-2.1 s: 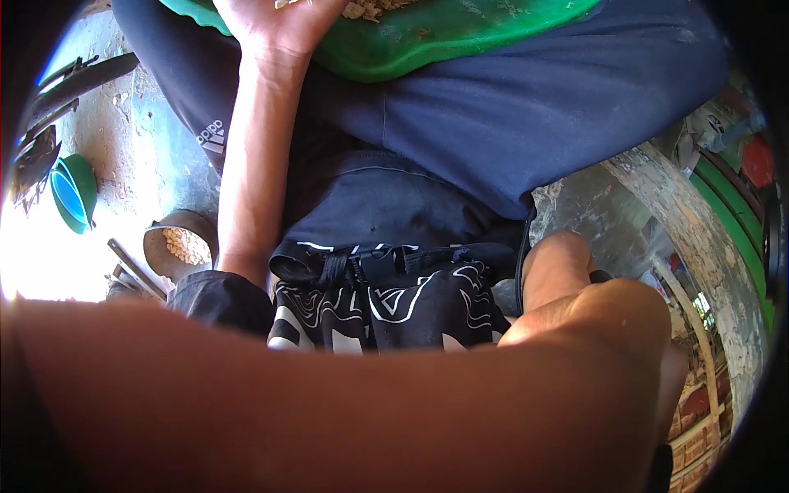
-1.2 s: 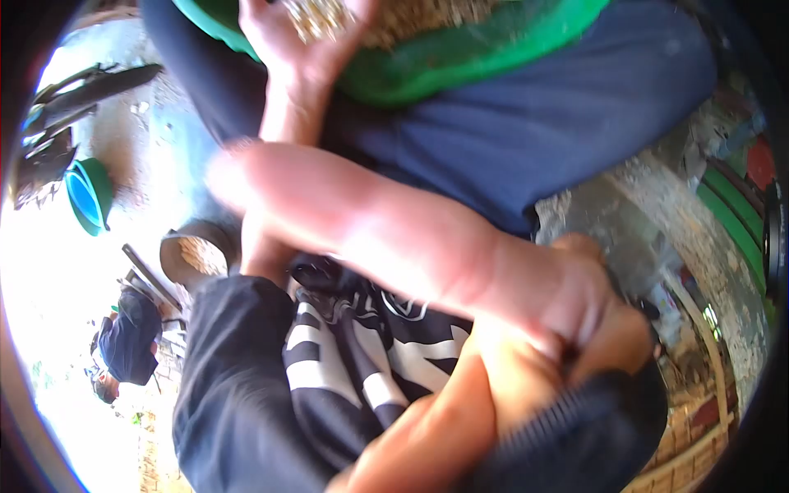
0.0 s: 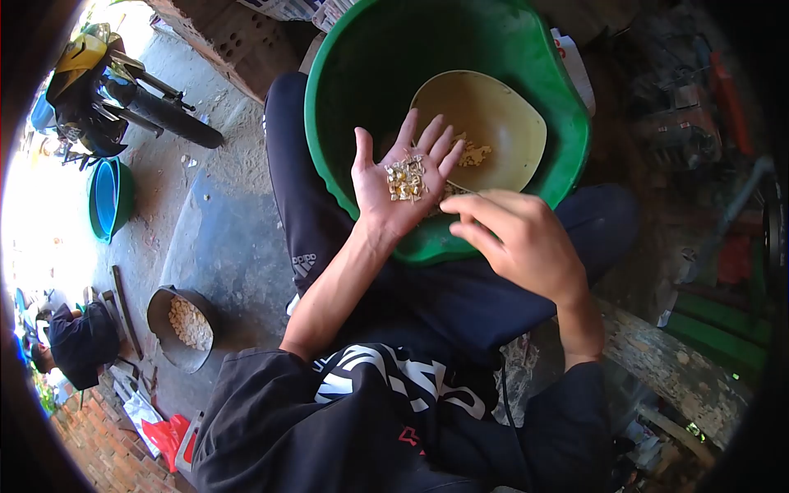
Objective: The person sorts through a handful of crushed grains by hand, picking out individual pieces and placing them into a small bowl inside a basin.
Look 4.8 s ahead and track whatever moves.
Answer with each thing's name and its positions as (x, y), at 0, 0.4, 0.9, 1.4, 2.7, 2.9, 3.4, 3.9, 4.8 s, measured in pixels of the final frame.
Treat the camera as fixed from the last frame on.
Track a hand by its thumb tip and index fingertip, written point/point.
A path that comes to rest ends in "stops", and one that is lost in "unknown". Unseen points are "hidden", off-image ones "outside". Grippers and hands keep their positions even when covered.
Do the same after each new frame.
handful of crushed grains: (406, 179) (408, 185) (403, 190) (406, 190) (404, 192) (406, 191) (405, 202) (408, 193) (405, 193)
left hand: (355, 126)/(417, 106) (382, 132)/(437, 112) (368, 133)/(436, 114) (364, 129)/(445, 115) (357, 134)/(430, 111) (357, 131)/(432, 109) (366, 134)/(439, 118) (358, 132)/(438, 112) unknown
right hand: (458, 226)/(454, 209) (420, 199)/(416, 185) (419, 191)/(423, 185) (426, 181)/(435, 174) (429, 180)/(428, 176) (477, 137)/(481, 134) (416, 193)/(410, 188) (442, 164)/(447, 159) (412, 204)/(410, 196)

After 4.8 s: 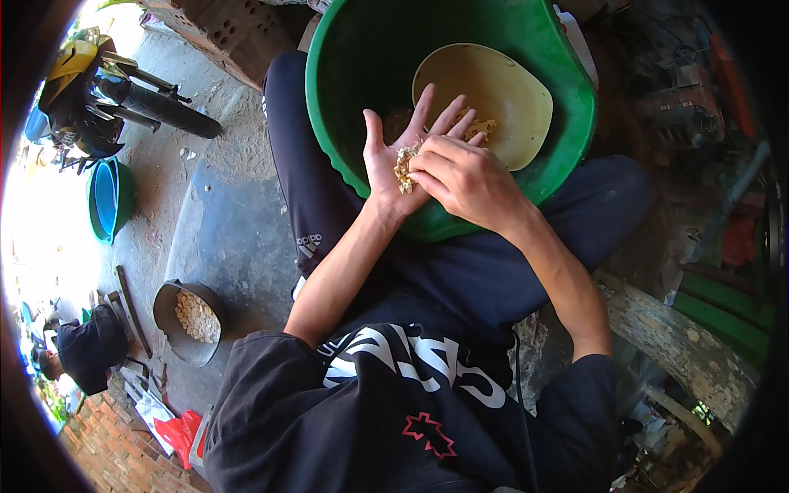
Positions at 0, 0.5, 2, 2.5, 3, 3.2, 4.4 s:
right hand: (420, 176)/(418, 167) (432, 167)/(432, 158) (475, 126)/(478, 114) (425, 173)/(417, 167) (431, 165)/(428, 158) (428, 172)/(417, 166) (416, 179)/(405, 170)

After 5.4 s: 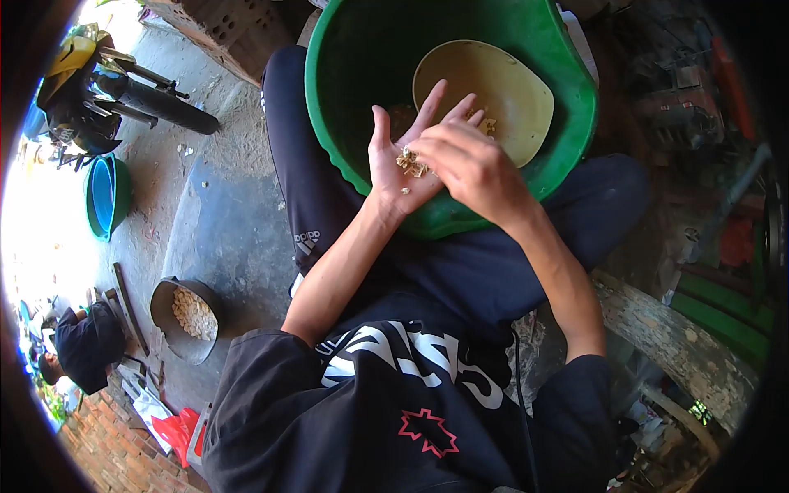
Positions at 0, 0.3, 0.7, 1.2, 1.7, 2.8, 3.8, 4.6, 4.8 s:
handful of crushed grains: hidden hidden hidden hidden hidden (384, 118) (381, 122) (402, 138) (403, 135)
left hand: (369, 104)/(445, 82) (372, 103)/(446, 83) (366, 102)/(440, 78) (379, 62)/(388, 72) (463, 179)/(450, 159) (365, 100)/(374, 97) (357, 94)/(378, 67) (385, 107)/(427, 82) (384, 106)/(422, 81)
right hand: (430, 155)/(419, 145) (421, 164)/(412, 158) (504, 96)/(509, 71) (502, 110)/(514, 65) (511, 118)/(512, 102) (492, 131)/(483, 118) (430, 152)/(431, 144) (427, 133)/(420, 111) (471, 105)/(472, 85)

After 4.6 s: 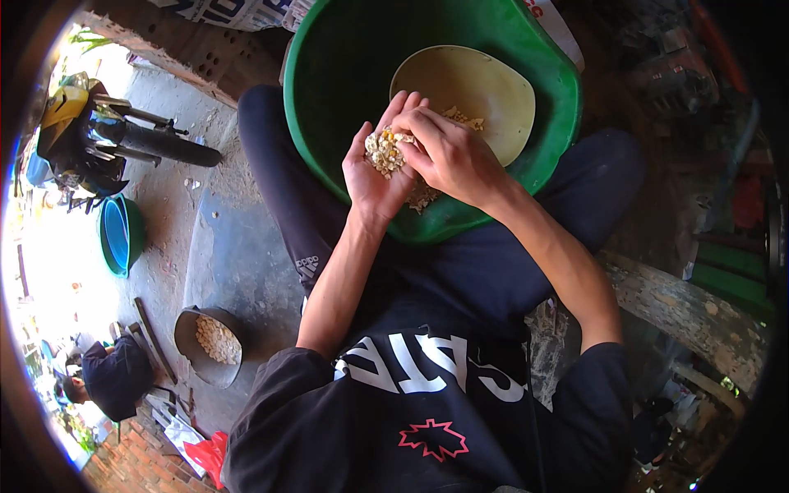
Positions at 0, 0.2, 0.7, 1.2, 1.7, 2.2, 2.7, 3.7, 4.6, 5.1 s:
handful of crushed grains: (385, 150) (386, 147) (400, 163) (408, 163) (405, 157) (393, 148) (393, 149) (392, 151) (382, 157) (384, 158)
left hand: (364, 123)/(400, 92) (362, 122)/(396, 92) (386, 120)/(431, 104) (391, 119)/(437, 109) (384, 123)/(424, 109) (365, 120)/(403, 94) unknown
right hand: (404, 142)/(393, 123) (441, 108)/(438, 89) (408, 151)/(406, 132) (412, 141)/(415, 136) (425, 138)/(428, 130) (420, 159)/(414, 134) (392, 180)/(383, 160) (423, 153)/(419, 137) (424, 144)/(423, 141) (418, 150)/(417, 144)

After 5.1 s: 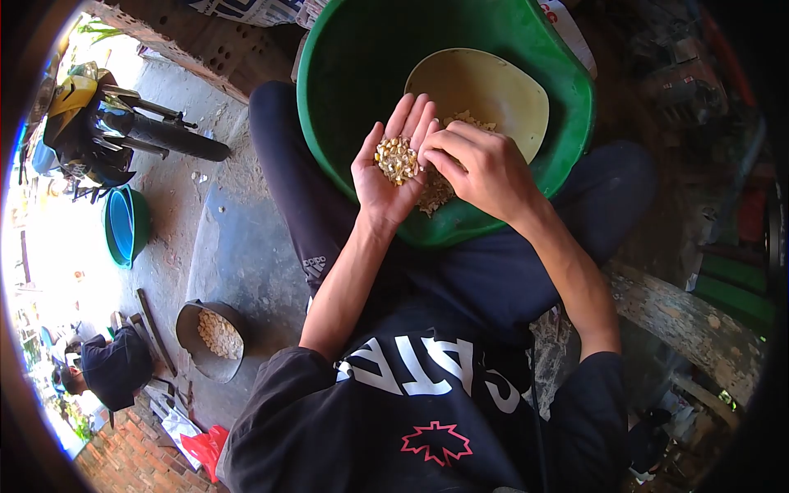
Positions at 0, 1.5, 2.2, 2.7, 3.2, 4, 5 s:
left hand: (373, 126)/(404, 93) (383, 124)/(417, 93) (381, 122)/(419, 93) (393, 126)/(429, 96) (401, 129)/(436, 98) (383, 125)/(413, 90) (393, 120)/(438, 100)
right hand: (432, 153)/(432, 148) (434, 155)/(437, 148) (428, 166)/(421, 155) (428, 169)/(423, 158) (430, 162)/(431, 153) (485, 112)/(486, 93) (432, 150)/(430, 144)

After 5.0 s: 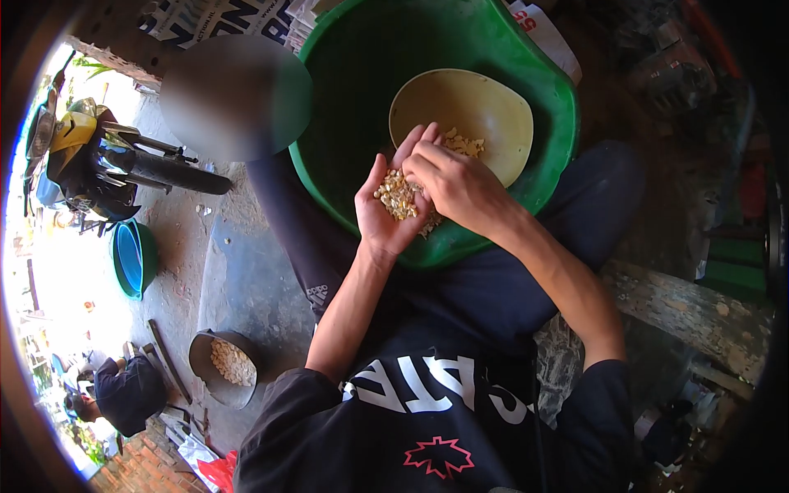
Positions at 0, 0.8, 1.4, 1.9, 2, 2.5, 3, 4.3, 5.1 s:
left hand: (378, 151)/(419, 126) (389, 167)/(424, 129) (390, 152)/(434, 134) (374, 148)/(434, 133) (373, 148)/(431, 131) (392, 156)/(431, 144) (384, 150)/(436, 136) (381, 152)/(432, 134) (382, 152)/(430, 138)
right hand: (418, 177)/(414, 171) (426, 176)/(412, 166) (428, 177)/(414, 164) (426, 185)/(415, 174) (424, 180)/(416, 172) (432, 170)/(428, 165) (433, 183)/(416, 171) (429, 173)/(425, 167) (438, 170)/(430, 161)

